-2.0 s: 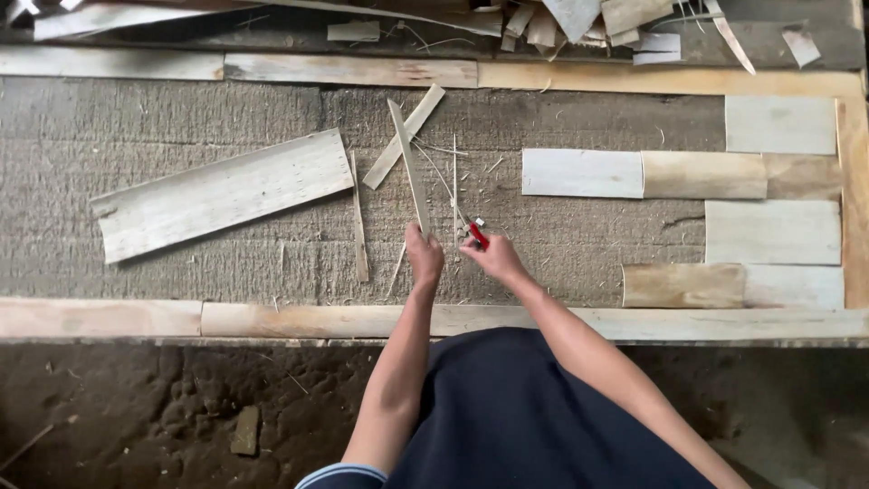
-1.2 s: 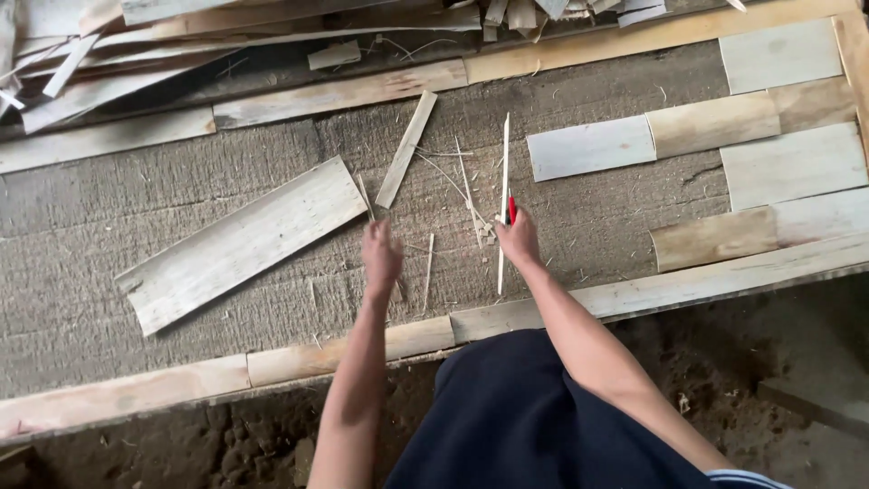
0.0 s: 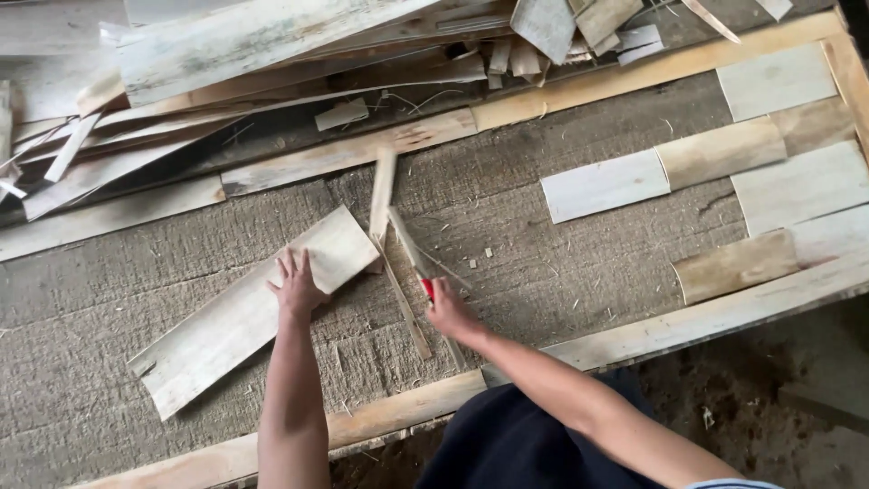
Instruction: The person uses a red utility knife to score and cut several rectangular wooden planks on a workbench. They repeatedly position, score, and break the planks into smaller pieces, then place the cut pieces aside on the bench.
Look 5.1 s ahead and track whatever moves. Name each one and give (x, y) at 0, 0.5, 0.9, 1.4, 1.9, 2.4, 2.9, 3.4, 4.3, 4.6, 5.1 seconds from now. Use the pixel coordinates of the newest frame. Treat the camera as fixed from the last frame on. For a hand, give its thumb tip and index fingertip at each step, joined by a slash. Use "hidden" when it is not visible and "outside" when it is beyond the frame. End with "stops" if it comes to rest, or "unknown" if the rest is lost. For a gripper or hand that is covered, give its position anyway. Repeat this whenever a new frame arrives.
red utility knife: (428, 288) (418, 286) (451, 251) (436, 271) (409, 298) (507, 246) (539, 267) (611, 255) (704, 268) (713, 263) (696, 267)
wide pale wooden plank: (255, 311) (221, 299) (233, 304) (255, 314) (247, 362) (315, 342) (376, 337) (457, 315) (532, 237) (536, 239) (525, 244)
flat wooden guide strip: (425, 281) (420, 282) (440, 253) (446, 274) (403, 300) (486, 263) (532, 285) (532, 285) (532, 285) (541, 295) (544, 214)
narrow wooden slat: (382, 206) (289, 228) stops
thin brown wood sliver: (403, 299) (399, 287) (392, 301) (397, 310) (391, 331) (388, 317) (386, 304) stops
left hand: (334, 302)/(306, 250) (262, 278)/(276, 255) (247, 280)/(241, 244) (278, 281)/(272, 255) (290, 295)/(288, 280) (375, 285)/(374, 274) (453, 286)/(450, 276) (382, 312)/(359, 298) (522, 289)/(483, 280) (517, 285)/(485, 273) (509, 288)/(482, 270)
right hand: (430, 312)/(429, 292) (416, 302)/(422, 281) (439, 265)/(446, 246) (437, 288)/(441, 270) (410, 309)/(409, 289) (492, 266)/(502, 254) (520, 259)/(528, 270) (584, 267)/(596, 263) (676, 258)/(678, 268) (684, 259)/(684, 268) (672, 261)/(675, 269)

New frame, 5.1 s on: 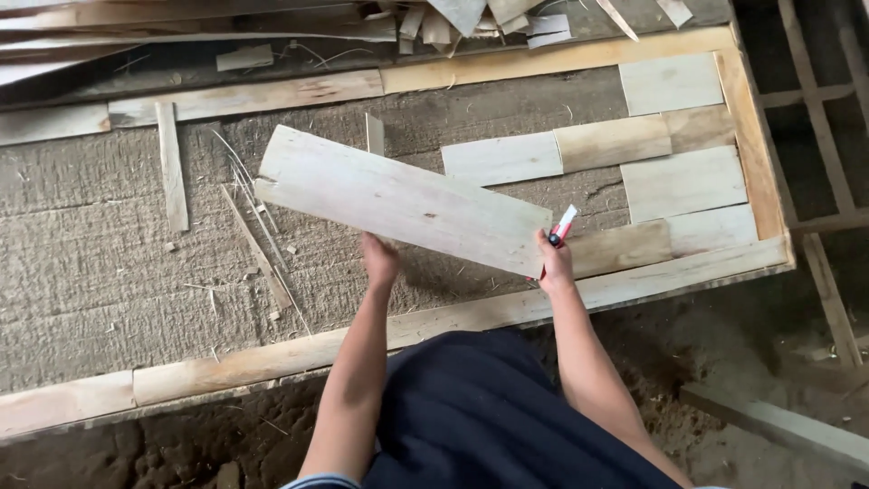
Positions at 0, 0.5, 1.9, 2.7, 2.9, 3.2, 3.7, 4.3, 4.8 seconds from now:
red utility knife: (557, 236) (513, 215) (641, 198) (650, 184) (651, 184) (650, 184) (647, 182) (648, 184) (605, 182)
wide pale wooden plank: (403, 202) (358, 222) (519, 225) (534, 210) stops
flat wooden guide strip: (376, 149) (129, 326) (446, 185) (472, 171) (468, 171) (467, 168) (463, 168) (465, 170) (539, 125)
left hand: (390, 248)/(366, 228) (208, 334)/(183, 352) (403, 245)/(400, 243) (424, 238)/(419, 238) (424, 236)/(418, 237) (424, 235)/(419, 235) (422, 235)/(417, 234) (422, 236)/(417, 235) (479, 196)/(466, 203)
right hand: (535, 230)/(541, 239) (493, 218)/(503, 227) (620, 204)/(629, 204) (637, 194)/(637, 189) (637, 192)/(637, 188) (637, 192)/(636, 187) (635, 191)/(634, 186) (636, 192)/(634, 186) (595, 191)/(598, 190)

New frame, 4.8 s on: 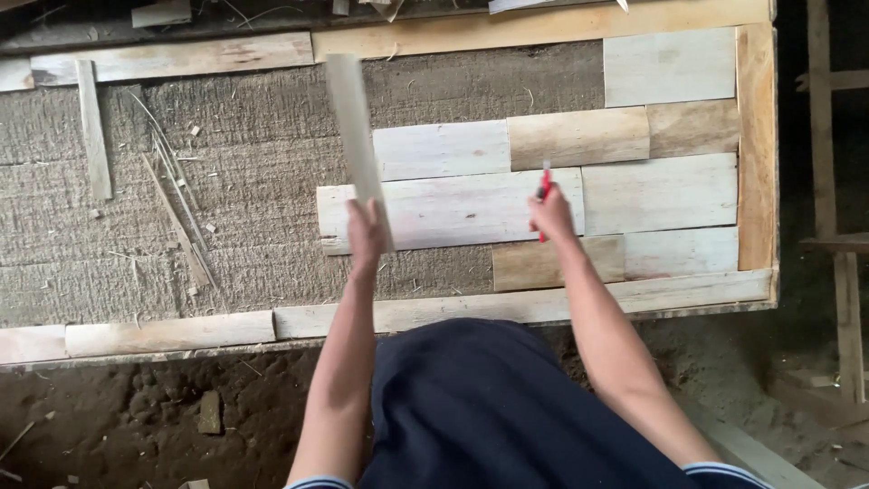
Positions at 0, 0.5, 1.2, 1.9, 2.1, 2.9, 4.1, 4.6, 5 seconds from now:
red utility knife: (543, 190) (457, 197) (453, 197) (457, 238) (461, 265) (600, 198) (416, 192) (302, 209) (247, 256)
wide pale wooden plank: (449, 211) (449, 211) (449, 211) (449, 211) (449, 211) (450, 211) (292, 226) (250, 224) (250, 224)
flat wooden guide strip: (360, 153) (395, 162) (393, 161) (391, 161) (391, 160) (302, 179) (49, 237) (89, 215) (195, 203)
left hand: (380, 198)/(369, 202) (426, 211)/(383, 203) (426, 212)/(382, 206) (426, 211)/(380, 206) (426, 211)/(381, 206) (342, 232)/(322, 234) (135, 284)/(113, 286) (162, 251)/(156, 248) (224, 250)/(218, 239)
right hand: (529, 200)/(535, 197) (450, 210)/(457, 215) (447, 212)/(454, 219) (445, 254)/(453, 263) (445, 281)/(455, 291) (587, 212)/(593, 207) (399, 208)/(406, 197) (285, 216)/(292, 216) (229, 278)/(240, 268)

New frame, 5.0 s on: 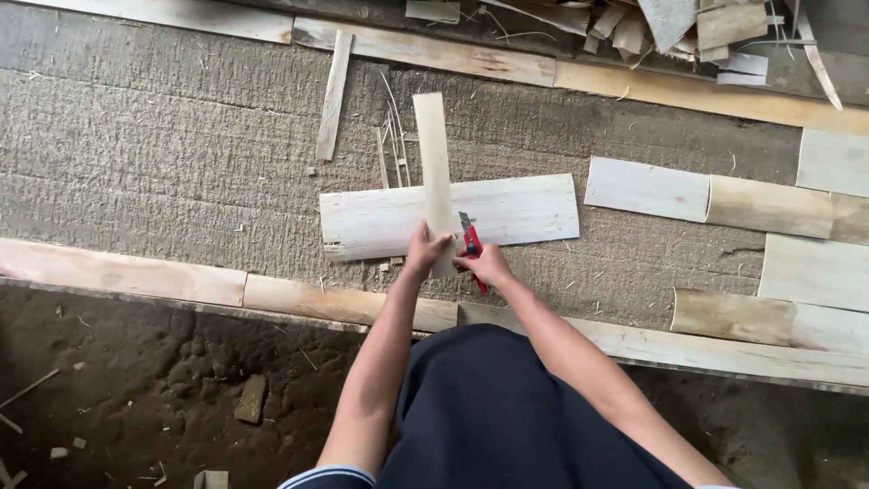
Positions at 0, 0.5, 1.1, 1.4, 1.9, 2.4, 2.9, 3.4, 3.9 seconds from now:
red utility knife: (472, 244) (472, 248) (512, 251) (488, 254) (477, 252) stops
flat wooden guide strip: (436, 185) (430, 186) (439, 198) (438, 200) (440, 202) (441, 203) (436, 192) (445, 209) (442, 208)
left hand: (453, 234)/(440, 223) (451, 228)/(440, 217) (452, 244)/(428, 206) (446, 250)/(436, 209) (443, 253)/(440, 213) (449, 251)/(441, 215) (451, 233)/(444, 219) (451, 231)/(440, 198) (452, 239)/(445, 199)
right hand: (452, 262)/(458, 255) (451, 264)/(458, 265) (487, 261)/(497, 266) (466, 269)/(474, 272) (461, 275)/(466, 275) (459, 277)/(465, 275) (449, 259)/(465, 267) (460, 272)/(466, 268) (458, 272)/(467, 267)

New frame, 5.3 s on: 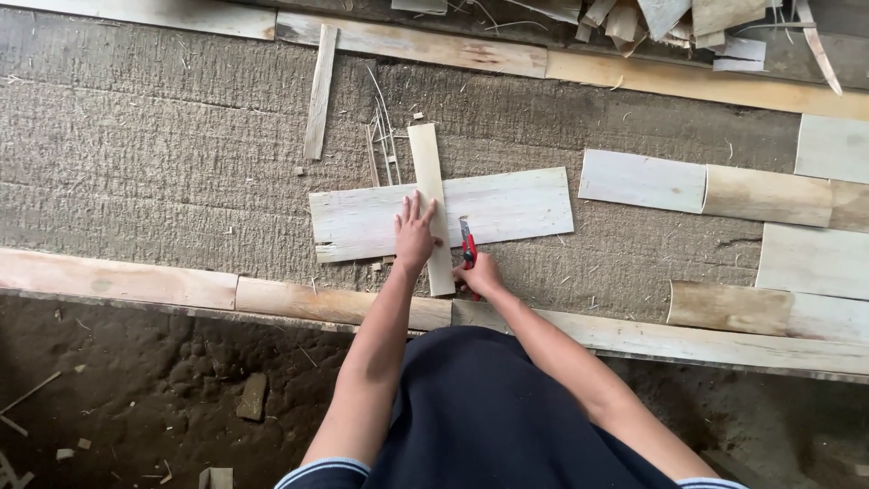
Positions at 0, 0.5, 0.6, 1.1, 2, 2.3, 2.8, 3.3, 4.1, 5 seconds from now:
red utility knife: (468, 250) (466, 226) (459, 211) (444, 198) (452, 264) (460, 277) (456, 200) (445, 189) (455, 279) (448, 192)
right hand: (454, 273)/(458, 272) (456, 240)/(463, 247) (450, 223)/(457, 234) (434, 208)/(442, 223) (446, 277)/(449, 292) (450, 286)/(458, 296) (450, 216)/(459, 216) (432, 203)/(444, 205) (447, 290)/(457, 288) (445, 199)/(453, 205)

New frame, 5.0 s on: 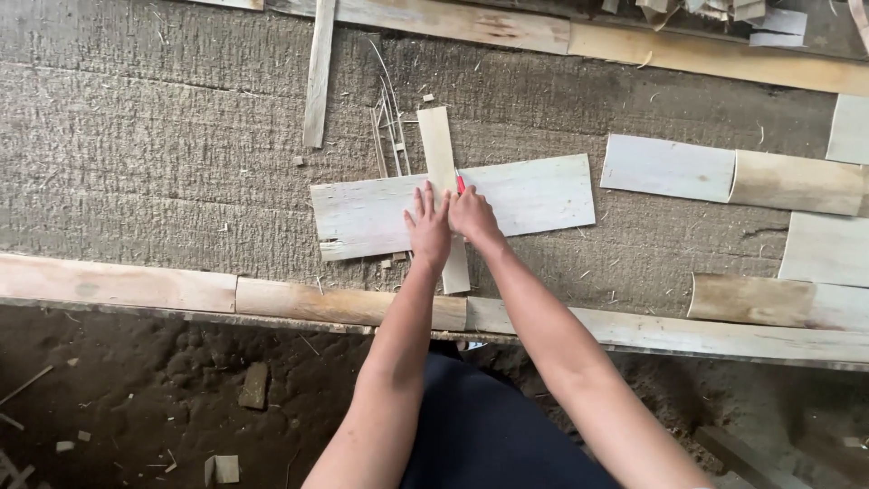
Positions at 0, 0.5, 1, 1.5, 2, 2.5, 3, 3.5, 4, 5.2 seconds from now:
red utility knife: (460, 185) (461, 198) (472, 258) (480, 252) (469, 187) (464, 183) (472, 242) (504, 285) (520, 268) (548, 271)
flat wooden guide strip: (444, 200) (444, 200) (444, 200) (444, 200) (444, 200) (444, 200) (444, 200) (444, 200) (454, 200) (375, 96)
left hand: (449, 232)/(449, 193) (452, 221)/(449, 194) (452, 238)/(448, 191) (455, 235)/(450, 193) (455, 236)/(453, 196) (453, 233)/(453, 196) (452, 234)/(450, 194) (464, 230)/(450, 189) (452, 229)/(441, 191) (451, 197)/(439, 177)
right hand: (458, 193)/(465, 199) (457, 208)/(467, 209) (466, 272)/(479, 269) (472, 263)/(477, 270) (463, 200)/(470, 205) (453, 199)/(464, 204) (468, 257)/(473, 259) (491, 293)/(496, 295) (533, 279)/(532, 257) (533, 287)/(539, 276)

